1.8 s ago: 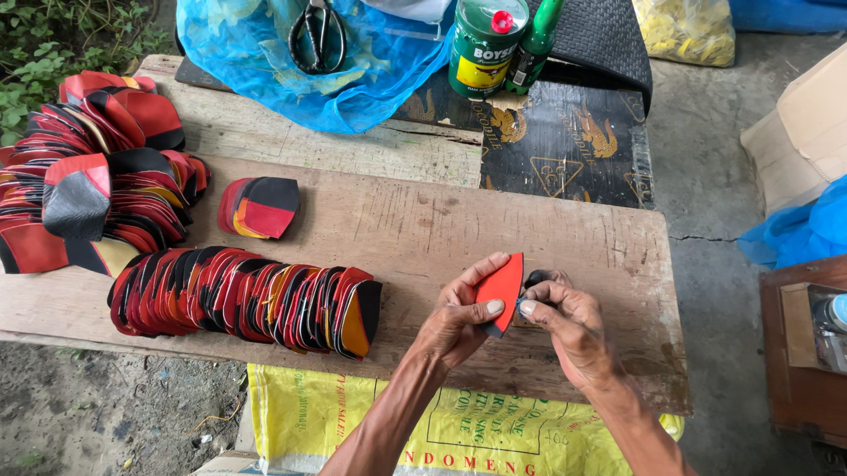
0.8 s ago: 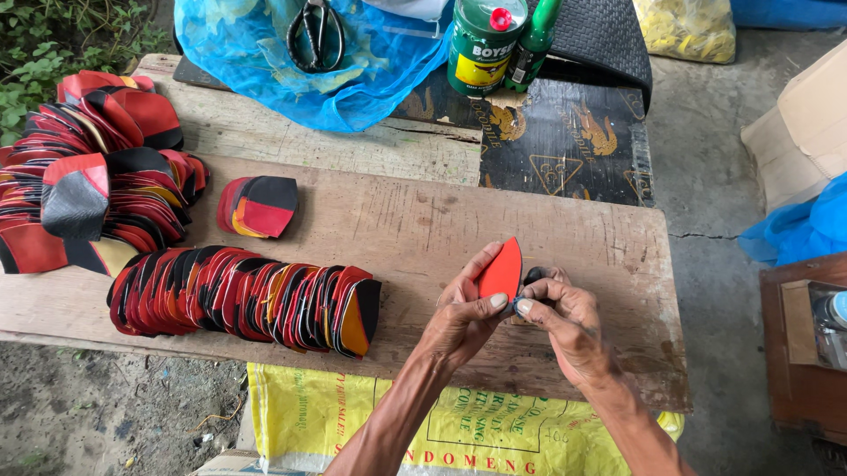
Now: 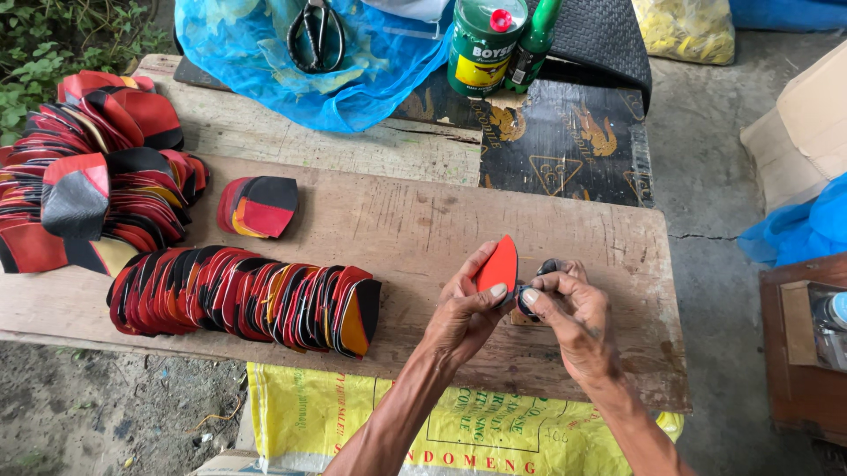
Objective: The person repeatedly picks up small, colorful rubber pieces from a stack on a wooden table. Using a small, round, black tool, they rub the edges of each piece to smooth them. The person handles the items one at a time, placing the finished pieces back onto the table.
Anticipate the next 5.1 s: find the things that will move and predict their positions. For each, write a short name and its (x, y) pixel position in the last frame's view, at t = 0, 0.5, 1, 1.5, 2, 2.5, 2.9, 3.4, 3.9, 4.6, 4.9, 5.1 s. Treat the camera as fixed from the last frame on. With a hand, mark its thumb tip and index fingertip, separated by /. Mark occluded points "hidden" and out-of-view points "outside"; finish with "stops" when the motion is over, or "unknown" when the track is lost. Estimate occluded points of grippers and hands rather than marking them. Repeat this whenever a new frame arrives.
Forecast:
orange-red rubber piece with dark corner: (499, 270) (501, 273) (507, 302) (452, 271) (283, 201) stops
black and yellow rubber piece: (360, 316) (360, 316) (360, 316) (360, 316) (360, 316) (360, 316) (366, 333) (401, 314) (469, 289) (498, 276) stops
small black edge-rubbing tool: (523, 294) (522, 292) (538, 274) (539, 301) (539, 302) (539, 306) (532, 302) (540, 304) (533, 299) (515, 309) (512, 315) (516, 307)
left hand: (503, 289)/(495, 244) (503, 296)/(499, 246) (497, 335)/(513, 269) (437, 288)/(473, 246) (279, 201)/(279, 177) (319, 205)/(314, 177) (358, 306)/(370, 291) (406, 298)/(407, 275) (472, 300)/(473, 266) (500, 295)/(500, 249) stops
right hand: (528, 299)/(527, 296) (529, 297)/(526, 294) (550, 280)/(547, 273) (553, 305)/(545, 295) (546, 308)/(546, 299) (545, 306)/(543, 298) (552, 304)/(537, 303) (557, 303)/(541, 300) (535, 305)/(541, 295) (520, 316)/(521, 313) (518, 323)/(523, 320) (521, 314)/(523, 310)

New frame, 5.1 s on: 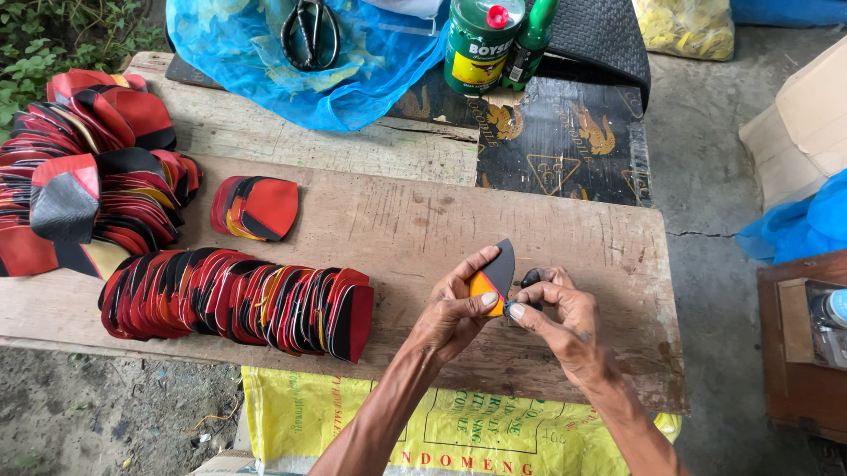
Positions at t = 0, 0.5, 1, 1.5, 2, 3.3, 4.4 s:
black and yellow rubber piece: (492, 278) (497, 284) (499, 296) (494, 312) (494, 313) (496, 284) (474, 294)
small black edge-rubbing tool: (510, 308) (514, 302) (522, 295) (529, 284) (531, 285) (512, 303) (539, 298)
left hand: (494, 297)/(495, 251) (496, 305)/(501, 256) (498, 311)/(505, 267) (478, 326)/(505, 285) (481, 327)/(506, 288) (499, 294)/(499, 255) (462, 308)/(482, 272)
right hand: (515, 315)/(516, 311) (519, 309)/(520, 304) (529, 301)/(528, 299) (537, 288)/(534, 284) (538, 289)/(536, 286) (516, 309)/(516, 305) (546, 302)/(550, 293)

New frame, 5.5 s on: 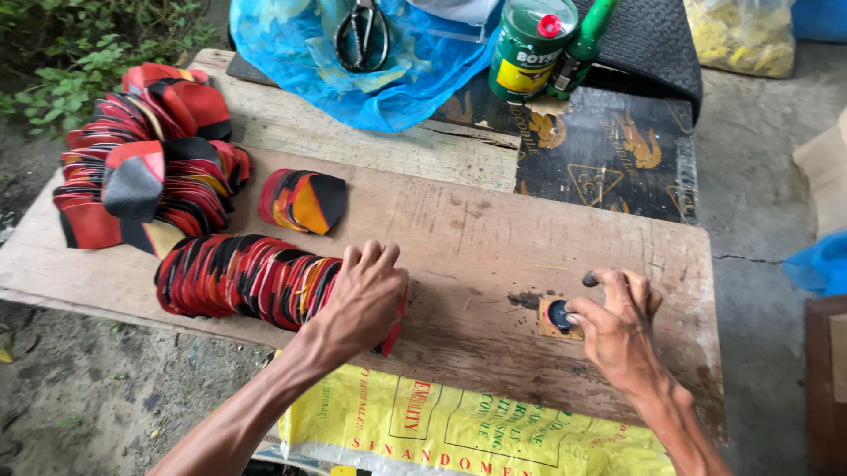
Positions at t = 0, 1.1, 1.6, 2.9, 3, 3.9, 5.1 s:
pink-red and black rubber piece: (392, 328) (469, 310) (524, 318) (536, 310) (538, 311) (536, 286) (542, 322)
small black edge-rubbing tool: (566, 316) (567, 316) (559, 303) (562, 299) (566, 295) (550, 317) (576, 295)
left hand: (387, 306)/(389, 289) (475, 314)/(475, 285) (525, 325)/(533, 287) (533, 325)/(541, 281) (536, 325)/(544, 280) (537, 308)/(534, 256) (524, 343)/(550, 292)
right hand: (578, 319)/(569, 307) (574, 319)/(570, 306) (568, 309)/(565, 305) (571, 308)/(567, 305) (575, 303)/(571, 301) (556, 325)/(554, 323) (587, 302)/(583, 294)

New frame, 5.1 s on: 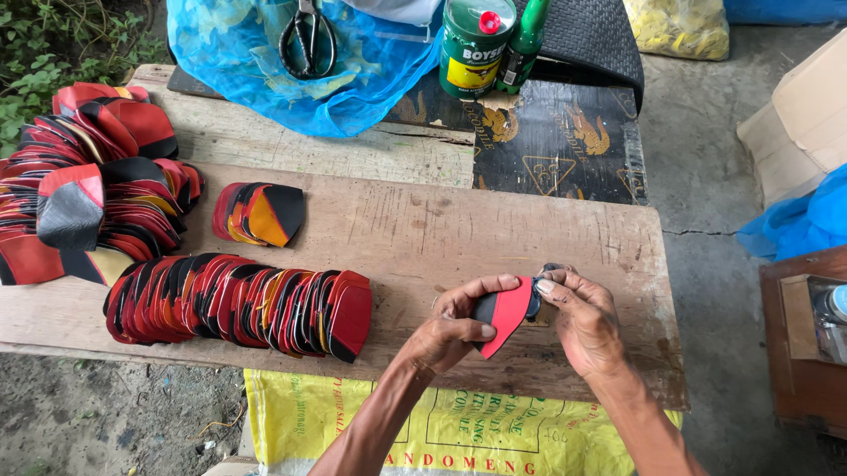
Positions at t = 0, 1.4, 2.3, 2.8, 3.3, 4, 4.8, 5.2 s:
pink-red and black rubber piece: (502, 313) (281, 213) stops
red rubber piece with black corner: (351, 319) (351, 319) (351, 319) (361, 316) (459, 304) (497, 320) (498, 321) (496, 300)
small black edge-rubbing tool: (537, 283) (531, 303) (530, 305) (529, 306) (516, 302) (532, 284) (536, 280) (520, 303)
left hand: (489, 336)/(511, 283) (353, 311)/(357, 303) (335, 323)/(349, 298) (364, 335)/(378, 296) (467, 305)/(470, 274) (496, 323)/(505, 288) (497, 325)/(509, 289) (498, 311)/(503, 265)
right hand: (548, 289)/(544, 281) (540, 305)/(531, 298) (542, 310)/(532, 301) (536, 311)/(531, 299) (521, 305)/(523, 294) (541, 288)/(537, 285) (546, 284)/(541, 279) (529, 305)/(525, 302)

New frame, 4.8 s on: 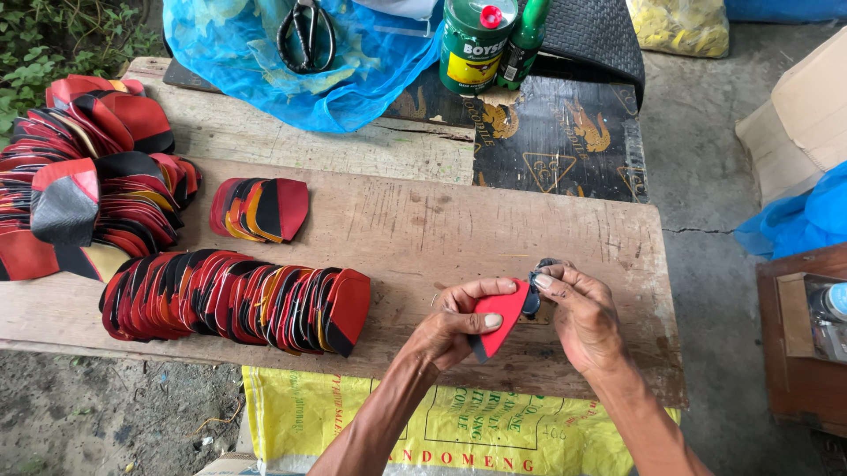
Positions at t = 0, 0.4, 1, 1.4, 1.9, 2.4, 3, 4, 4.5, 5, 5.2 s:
red rubber piece with black corner: (499, 316) (497, 295) (501, 281) (502, 280) (497, 269) (497, 271) (501, 291) (305, 192) (302, 203) (284, 208) (284, 208)
small black edge-rubbing tool: (536, 278) (520, 300) (530, 288) (528, 286) (517, 299) (519, 294) (539, 282) (529, 308) (529, 305) (530, 302) (525, 299)
left hand: (497, 322)/(509, 286) (498, 308)/(504, 262) (502, 307)/(502, 248) (503, 306)/(505, 247) (500, 296)/(495, 241) (501, 298)/(495, 242) (496, 314)/(507, 261) (298, 203)/(296, 174) (296, 222)/(292, 192) (343, 317)/(342, 302) (344, 305)/(349, 287)
right hand: (546, 282)/(541, 276) (529, 302)/(525, 299) (538, 297)/(533, 294) (537, 293)/(533, 291) (526, 305)/(524, 303) (527, 300)/(523, 298) (546, 287)/(541, 281) (535, 312)/(534, 301) (531, 310)/(531, 300) (543, 303)/(530, 296) (551, 296)/(526, 298)

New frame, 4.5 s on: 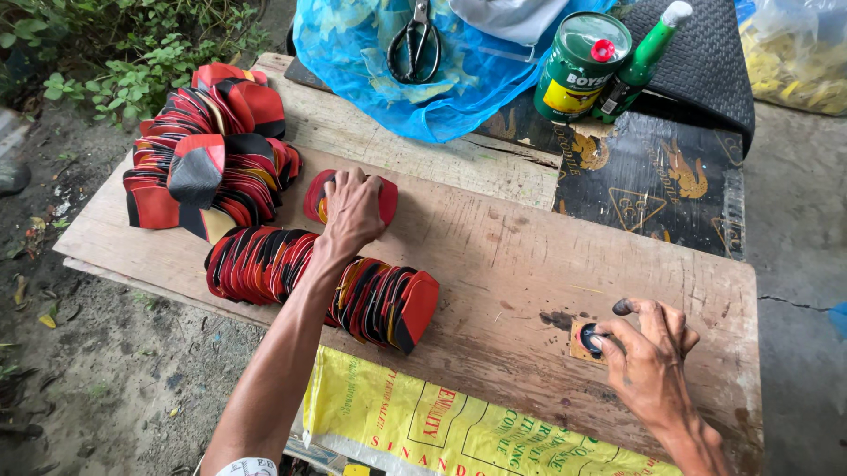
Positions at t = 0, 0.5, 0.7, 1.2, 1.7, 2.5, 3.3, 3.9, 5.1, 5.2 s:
orange-red rubber piece with dark gray end: (416, 311) (416, 311) (416, 311) (459, 329) (543, 323) (575, 338) (579, 319) (575, 299) stops
small black edge-rubbing tool: (596, 340) (597, 337) (591, 333) (597, 338) (598, 335) (614, 314) (605, 322) (591, 335) (595, 330) (595, 328)
left hand: (375, 218)/(375, 190) (410, 316)/(411, 302) (412, 305)/(420, 289) (456, 307)/(460, 295) (542, 333)/(546, 296) (569, 345)/(580, 309) (571, 335)/(579, 288) (573, 321)/(568, 272) (581, 329)/(570, 270) (581, 330)/(570, 271)
right hand: (598, 346)/(599, 335) (611, 341)/(597, 331) (620, 336)/(593, 332) (614, 341)/(598, 332) (602, 343)/(608, 332) (627, 324)/(622, 318) (610, 332)/(607, 328) (600, 341)/(600, 338) stops

